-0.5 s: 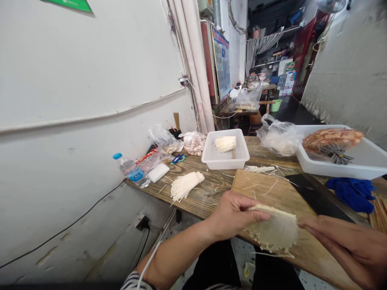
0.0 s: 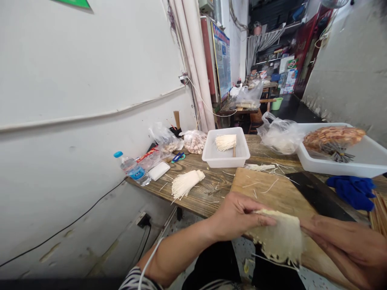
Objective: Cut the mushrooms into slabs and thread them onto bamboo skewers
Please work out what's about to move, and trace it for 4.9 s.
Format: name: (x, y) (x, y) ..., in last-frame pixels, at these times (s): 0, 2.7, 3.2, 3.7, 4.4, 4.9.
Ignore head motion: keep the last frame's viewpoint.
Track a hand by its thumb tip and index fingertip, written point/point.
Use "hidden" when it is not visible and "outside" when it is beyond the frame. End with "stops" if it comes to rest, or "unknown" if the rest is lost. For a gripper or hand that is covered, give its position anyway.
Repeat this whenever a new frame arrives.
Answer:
enoki mushroom slab: (279, 235) (253, 195) (248, 194) (250, 195) (254, 196) hidden
bamboo skewer: (302, 225) (279, 215) (278, 226) (275, 226) (276, 221) hidden
left hand: (278, 224)/(278, 214) (267, 184)/(258, 182) (293, 220)/(270, 190) unknown
right hand: (314, 238)/(294, 218) (289, 235)/(282, 221) (293, 254)/(283, 232) (290, 259)/(277, 230) (282, 232)/(277, 226) unknown

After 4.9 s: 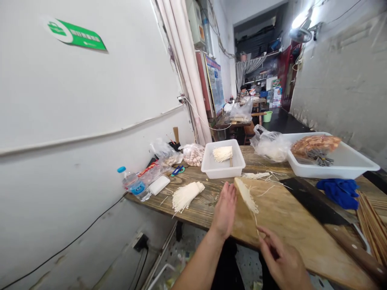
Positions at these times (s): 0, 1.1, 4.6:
enoki mushroom slab: hidden (254, 185) (283, 219)
bamboo skewer: hidden (263, 219) (287, 202)
left hand: (223, 187)/(229, 180) (260, 199)/(248, 189) (277, 202)/(282, 198)

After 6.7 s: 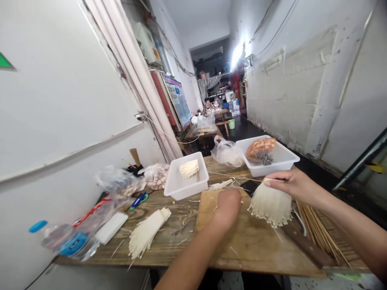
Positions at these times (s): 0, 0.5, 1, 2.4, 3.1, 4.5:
enoki mushroom slab: (271, 202) (217, 218) (195, 210) (221, 211) (211, 227) (200, 197)
bamboo skewer: (245, 178) (201, 222) (196, 226) (237, 228) (242, 246) (214, 208)
left hand: (238, 197)/(237, 200) (194, 225)/(194, 217) (187, 280)/(184, 236) (225, 226)/(215, 201) (245, 246)/(235, 218) (186, 219)/(182, 207)
right hand: (264, 181)/(262, 184) (211, 209)/(212, 211) (206, 207)/(204, 208) (244, 238)/(243, 242) (254, 262)/(246, 253) (228, 214)/(218, 204)

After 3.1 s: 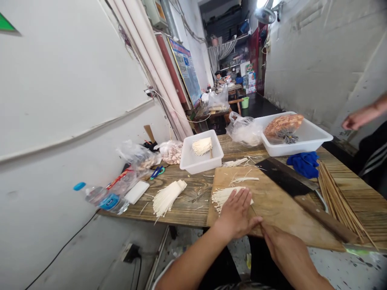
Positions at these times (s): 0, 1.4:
enoki mushroom slab: (227, 198) (219, 170)
bamboo skewer: (257, 217) (234, 181)
left hand: (263, 217)/(252, 192) (203, 190)/(199, 179)
right hand: (269, 231)/(260, 223) (249, 187)/(238, 178)

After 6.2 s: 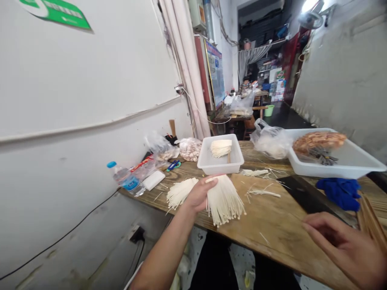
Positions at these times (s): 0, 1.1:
enoki mushroom slab: (224, 198) (233, 211)
left hand: (220, 181)/(224, 176) (232, 193)/(237, 188)

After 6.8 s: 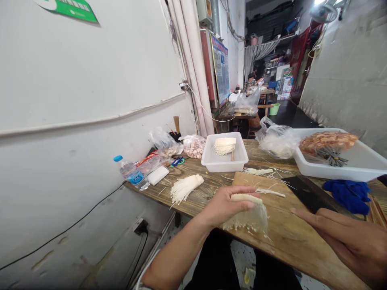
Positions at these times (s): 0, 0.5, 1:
enoki mushroom slab: (249, 213) (253, 217) (261, 226)
bamboo skewer: (284, 208) (290, 211) (292, 215)
left hand: (258, 207)/(258, 192) (257, 209)/(258, 205) (265, 215)/(266, 211)
right hand: (322, 230)/(296, 212) (326, 242)/(302, 215) (327, 236)/(301, 218)

